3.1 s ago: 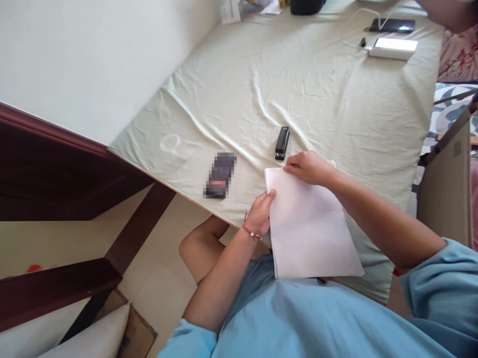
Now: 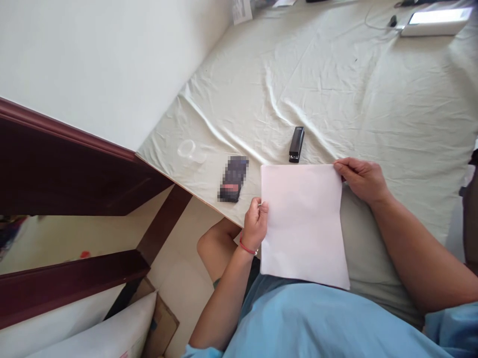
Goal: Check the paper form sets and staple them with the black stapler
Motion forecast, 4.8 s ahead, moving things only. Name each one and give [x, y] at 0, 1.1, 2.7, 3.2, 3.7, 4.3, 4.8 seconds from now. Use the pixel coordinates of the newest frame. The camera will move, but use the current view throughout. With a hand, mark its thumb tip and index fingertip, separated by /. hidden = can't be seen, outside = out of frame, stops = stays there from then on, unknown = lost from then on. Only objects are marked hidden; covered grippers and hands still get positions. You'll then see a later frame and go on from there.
stack of white printed paper forms: [303, 224] [305, 195] [308, 196] [305, 195] [301, 195] [296, 196] [295, 197]
left hand: [266, 201]/[267, 207] [271, 213]/[274, 219] unknown
right hand: [334, 166]/[330, 169] [351, 154]/[348, 156] [342, 280]/[352, 282] [341, 171]/[340, 168] [337, 215]/[326, 216] [345, 251]/[315, 246] [346, 252]/[319, 249]

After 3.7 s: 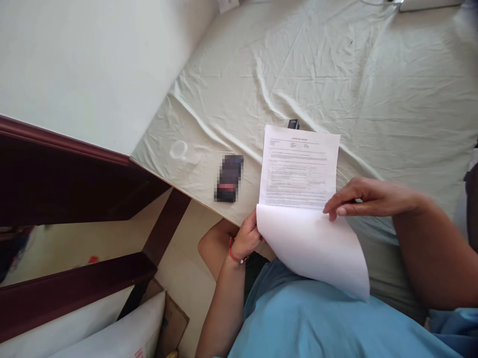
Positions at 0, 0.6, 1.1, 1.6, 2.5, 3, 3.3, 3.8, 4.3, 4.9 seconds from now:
left hand: [272, 222]/[271, 219] [268, 219]/[260, 195] [267, 222]/[265, 215] [267, 225]/[263, 219] stops
right hand: [336, 210]/[325, 212] [345, 248]/[314, 244] [346, 250]/[318, 248] [340, 155]/[341, 145] [331, 164]/[328, 159] [326, 169]/[328, 162] [327, 168]/[328, 163] [325, 167]/[330, 170] stops

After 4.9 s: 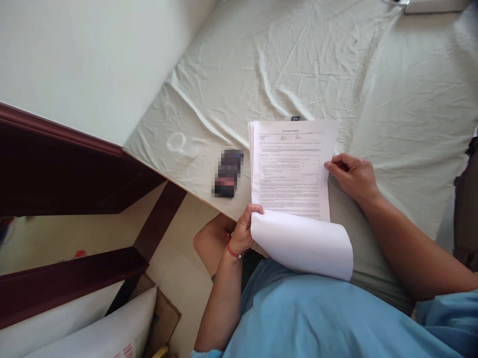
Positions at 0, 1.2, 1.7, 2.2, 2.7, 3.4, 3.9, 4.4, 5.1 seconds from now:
left hand: [266, 223]/[260, 216] [266, 216]/[256, 194] unknown
right hand: [326, 164]/[330, 167] [331, 162]/[338, 166] [349, 186]/[348, 187] [358, 208]/[327, 193] [331, 189]/[311, 179] [345, 173]/[328, 143] [328, 166]/[320, 148] [328, 166]/[320, 149] [328, 167]/[316, 154]

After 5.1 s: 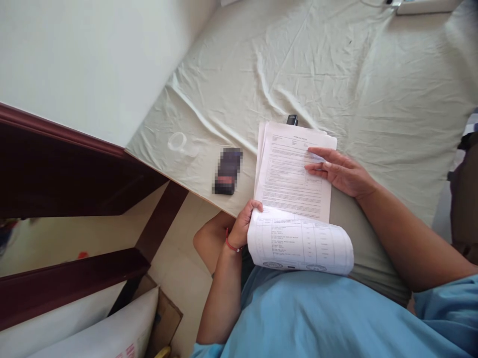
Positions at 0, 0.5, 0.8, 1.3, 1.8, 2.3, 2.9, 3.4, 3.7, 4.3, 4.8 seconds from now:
right hand: [323, 162]/[312, 150] [322, 164]/[312, 153] [321, 164]/[312, 155] [321, 165]/[312, 158] [320, 167]/[312, 158] [318, 168]/[310, 159] [318, 170]/[309, 161] stops

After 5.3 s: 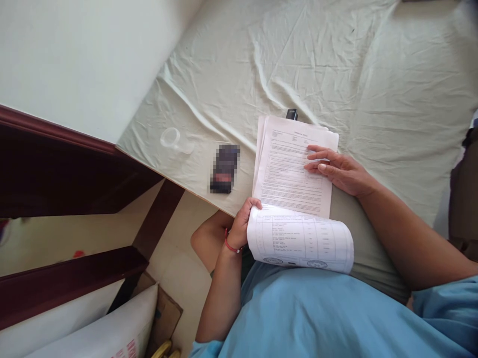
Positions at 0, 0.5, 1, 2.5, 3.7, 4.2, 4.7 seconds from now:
left hand: [262, 220]/[258, 211] [264, 219]/[261, 209] [262, 220]/[260, 209] [264, 219]/[261, 209] [266, 215]/[257, 194] [264, 211]/[251, 186] [263, 211]/[262, 198]
right hand: [317, 168]/[310, 161] [316, 169]/[309, 164] [333, 149]/[335, 142] [338, 144]/[341, 149] [343, 153]/[348, 153] [364, 180]/[360, 183] [402, 249]/[391, 252]

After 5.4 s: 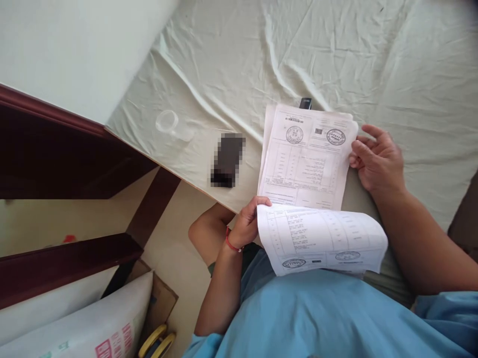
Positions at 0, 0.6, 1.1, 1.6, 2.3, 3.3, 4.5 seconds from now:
right hand: [349, 144]/[362, 130] [351, 142]/[363, 151] [349, 145]/[356, 152] [349, 145]/[352, 151] [348, 146]/[350, 150] stops

